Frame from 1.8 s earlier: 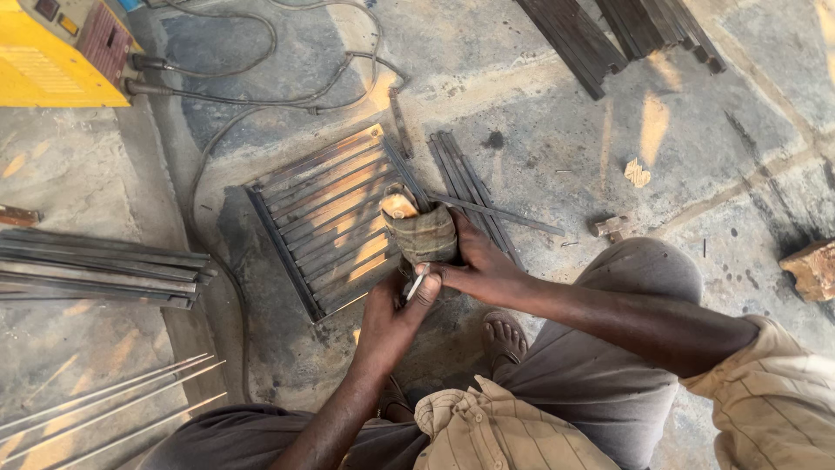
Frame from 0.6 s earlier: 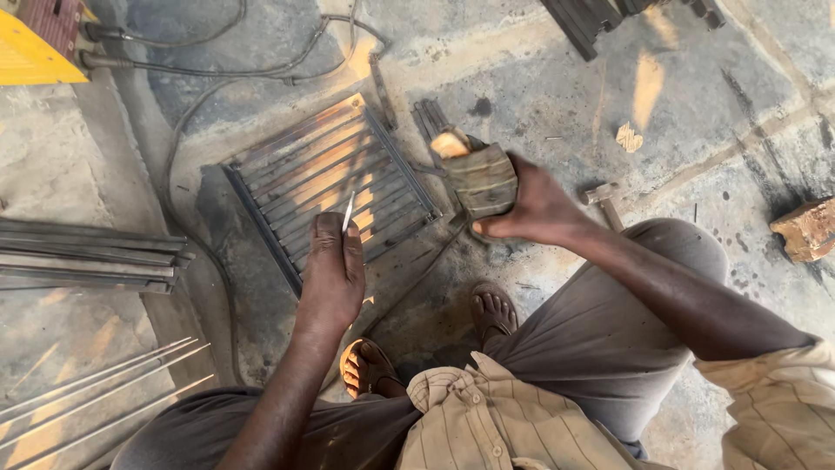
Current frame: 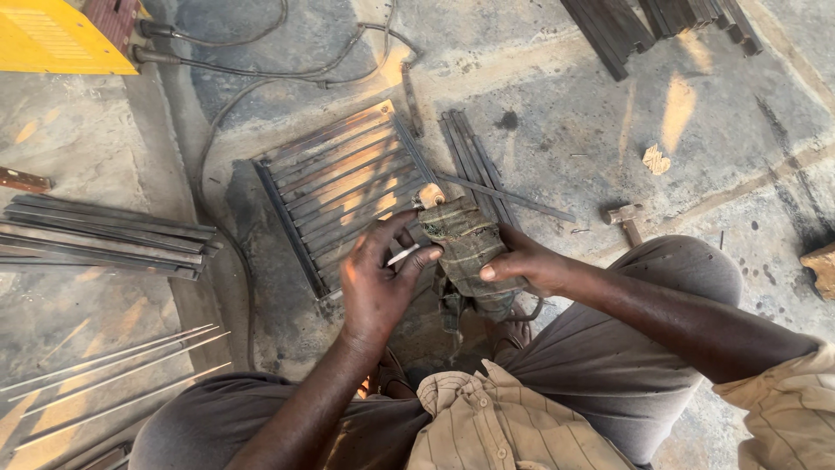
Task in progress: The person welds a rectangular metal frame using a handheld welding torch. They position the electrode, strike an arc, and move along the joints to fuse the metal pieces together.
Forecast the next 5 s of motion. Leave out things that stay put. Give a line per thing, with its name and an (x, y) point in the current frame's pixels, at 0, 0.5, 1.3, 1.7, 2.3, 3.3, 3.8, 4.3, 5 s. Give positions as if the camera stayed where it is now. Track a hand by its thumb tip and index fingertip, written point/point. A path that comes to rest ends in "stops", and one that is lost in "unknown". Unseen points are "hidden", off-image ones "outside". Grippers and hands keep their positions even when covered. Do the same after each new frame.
cloth-wrapped electrode holder: (467, 248) (467, 253) (478, 226) (476, 224) (471, 227) (443, 203) (489, 199) (483, 208) (487, 210)
welding electrode rod: (402, 256) (382, 280) (406, 252) (402, 251) (370, 237) (415, 255) (359, 215) (332, 304) (295, 303)
left hand: (440, 252)/(415, 214) (433, 257)/(430, 252) (453, 274)/(421, 253) (422, 253)/(418, 250) (397, 241)/(394, 257) (436, 248)/(429, 236) (373, 217)/(357, 210) (408, 234)/(408, 218) (348, 188)/(354, 195)
right hand: (486, 273)/(475, 226) (480, 276)/(467, 235) (484, 251)/(482, 201) (494, 243)/(483, 201) (499, 230)/(487, 213) (439, 257)/(440, 198) (478, 238)/(503, 178) (496, 231)/(509, 180) (497, 233)/(512, 181)

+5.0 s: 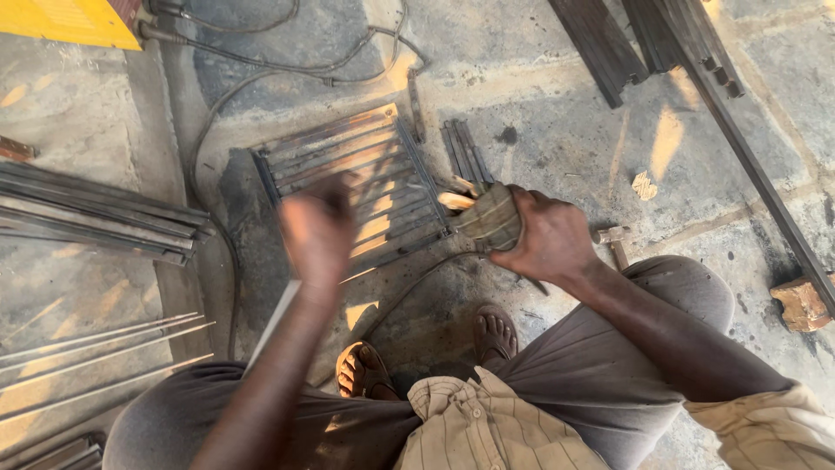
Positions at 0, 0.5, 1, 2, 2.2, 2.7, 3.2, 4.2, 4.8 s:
cloth-wrapped electrode holder: (487, 218) (496, 232) (493, 251) (483, 251) (505, 231) (530, 236) (595, 195) (683, 212) (701, 193)
welding electrode rod: (290, 295) (328, 287) (306, 278) (283, 270) (306, 233) (345, 180) hidden hidden hidden
flat metal strip: (518, 210) (518, 210) (518, 210) (518, 210) (518, 210) (518, 210) (518, 210) (518, 210) (514, 185)
left hand: (355, 184)/(359, 192) (402, 220)/(397, 214) (412, 239)/(417, 216) (409, 234)/(409, 217) (376, 218)/(364, 195) (285, 183)/(248, 190) (289, 151)/(257, 123) (401, 232)/(401, 227) (471, 221)/(470, 214)
right hand: (495, 242)/(513, 192) (505, 266)/(489, 242) (510, 280)/(498, 225) (496, 282)/(483, 267) (515, 257)/(492, 226) (542, 277)/(508, 229) (584, 211)/(580, 211) (733, 219)/(703, 202) (744, 208)/(711, 181)

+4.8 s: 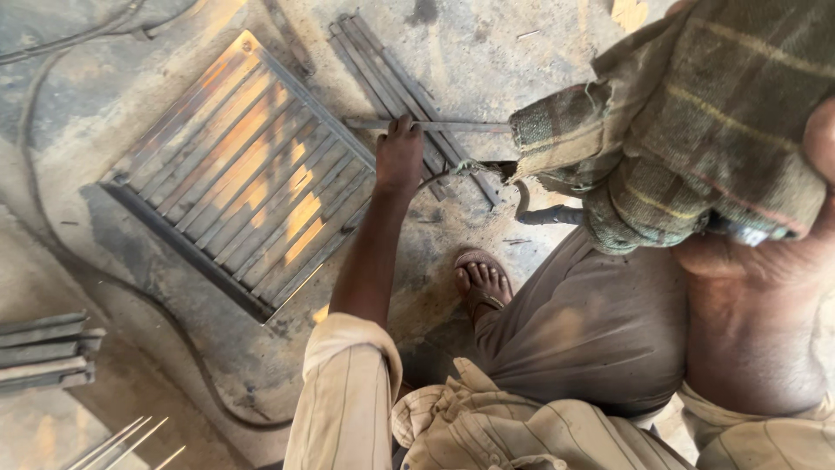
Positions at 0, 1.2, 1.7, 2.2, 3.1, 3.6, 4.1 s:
cloth-wrapped electrode holder: (724, 117) (651, 106) (565, 129) (563, 156) (627, 151) (702, 164) (759, 141)
flat metal strip: (437, 127) (248, 218) (218, 203) (228, 200) (278, 195) (347, 139) (421, 78)
left hand: (420, 141)/(416, 133) (253, 191)/(263, 194) (257, 202)/(256, 207) (261, 204)/(239, 191) (288, 193)/(273, 180) (411, 116)/(409, 109) (390, 123)/(411, 134)
right hand: (812, 156)/(739, 78) (653, 141)/(630, 58) (538, 194)/(536, 100) (556, 199)/(555, 120) (628, 188)/(624, 81) (723, 212)/(692, 75) outside/(790, 47)

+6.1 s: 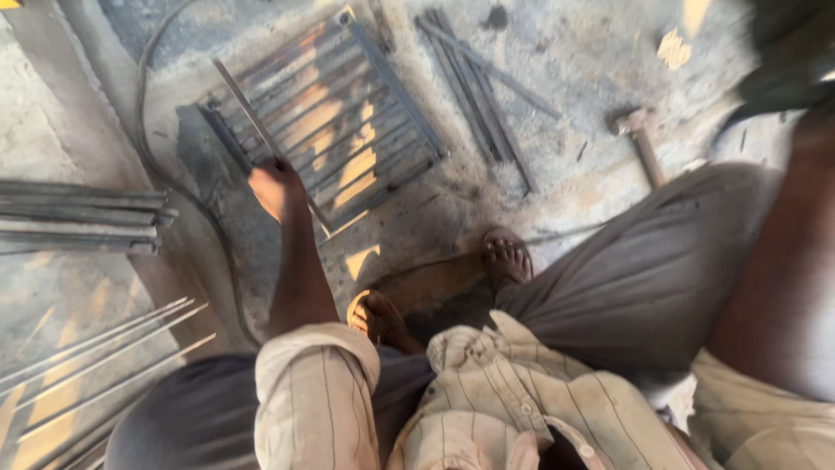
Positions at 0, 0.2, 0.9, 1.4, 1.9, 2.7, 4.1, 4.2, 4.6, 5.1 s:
cloth-wrapped electrode holder: (789, 52) (718, 48) (667, 66) (569, 74) (380, 113) (365, 130) (518, 26) (605, 7) (736, 21) (735, 113)
welding electrode rod: hidden hidden hidden outside (295, 66) (292, 79) outside outside outside outside
flat metal strip: (271, 146) (290, 161) (292, 144) (293, 146) (303, 145) (302, 145) (306, 141) (307, 142) (301, 131) (301, 131)
metal grounding bar on cable: (382, 26) (382, 26) (382, 26) (382, 26) (382, 26) (382, 26) (382, 26) (382, 26) (382, 26) outside
left hand: (280, 157)/(280, 161) (300, 165)/(295, 168) (308, 160)/(299, 151) (316, 154)/(301, 146) (330, 149)/(313, 143) (327, 156)/(312, 149) (332, 154)/(314, 152) (330, 153)/(313, 153) (365, 114)/(361, 122) (397, 55)/(393, 58)
right hand: (821, 27)/outside (746, 26)/outside (682, 82)/(692, 41) (534, 120)/(563, 69) (364, 146)/(396, 101) (351, 158)/(380, 114) (469, 81)/(519, 19) (546, 70)/outside (670, 73)/(730, 27) (711, 162)/(727, 144)

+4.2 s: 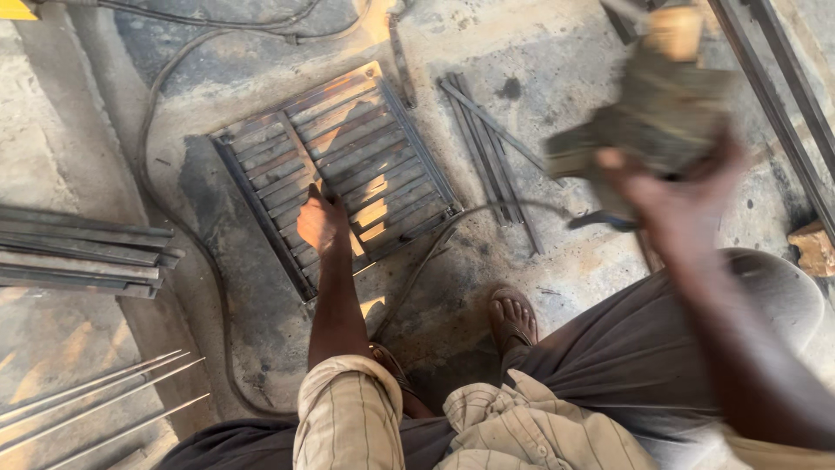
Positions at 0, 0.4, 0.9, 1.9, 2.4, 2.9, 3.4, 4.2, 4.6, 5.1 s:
cloth-wrapped electrode holder: (663, 115) (772, 142) (751, 212) (733, 177) (734, 160) (694, 171) (659, 158) (424, 161) (396, 183) (380, 181)
welding electrode rod: (624, 8) (673, 33) (715, 55) (647, 40) (654, 51) (663, 67) (585, 56) (335, 103) (328, 126) (319, 127)
metal grounding bar on cable: (401, 65) (401, 65) (397, 54) (383, 44) (377, 62) stops
left hand: (336, 194)/(319, 192) (377, 161)/(371, 167) (410, 107)/(405, 109) (356, 83)/(340, 86) (314, 186)/(298, 194) (333, 204)/(324, 207) (333, 194)/(319, 188) (338, 194)/(325, 189) (339, 201)/(326, 195) (334, 202)/(327, 203)
right hand: (606, 163)/(659, 105) (714, 178)/(761, 144) (733, 254)/(742, 238) (694, 223)/(734, 187) (688, 201)/(721, 156) (643, 201)/(680, 154) (616, 197)/(652, 159) (401, 192)/(439, 149) (379, 211)/(414, 167) (366, 212)/(401, 162)

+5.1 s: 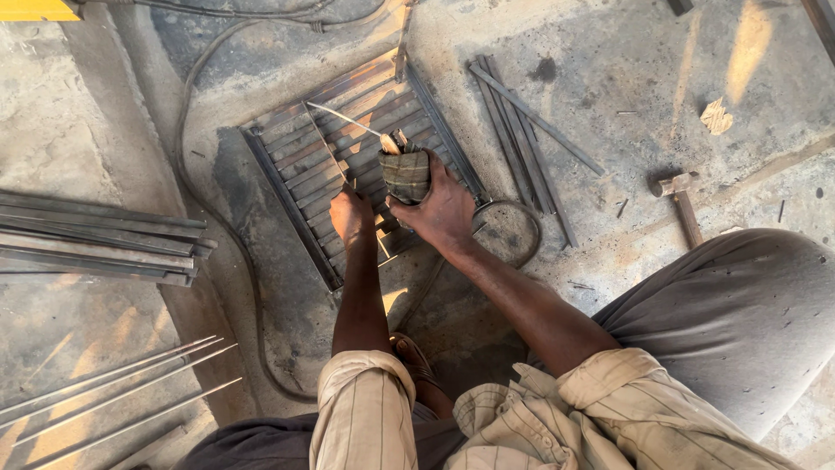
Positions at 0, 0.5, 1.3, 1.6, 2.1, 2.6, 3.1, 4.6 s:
cloth-wrapped electrode holder: (406, 171) (401, 176) (396, 173) (394, 175) (427, 169) (417, 172) (416, 173) (424, 177)
right hand: (391, 202)/(427, 151) (390, 205)/(424, 152) (387, 197)/(420, 145) (386, 195)/(415, 145) (406, 192)/(432, 166) (396, 197)/(425, 167) (395, 199)/(425, 166) (403, 198)/(428, 174)

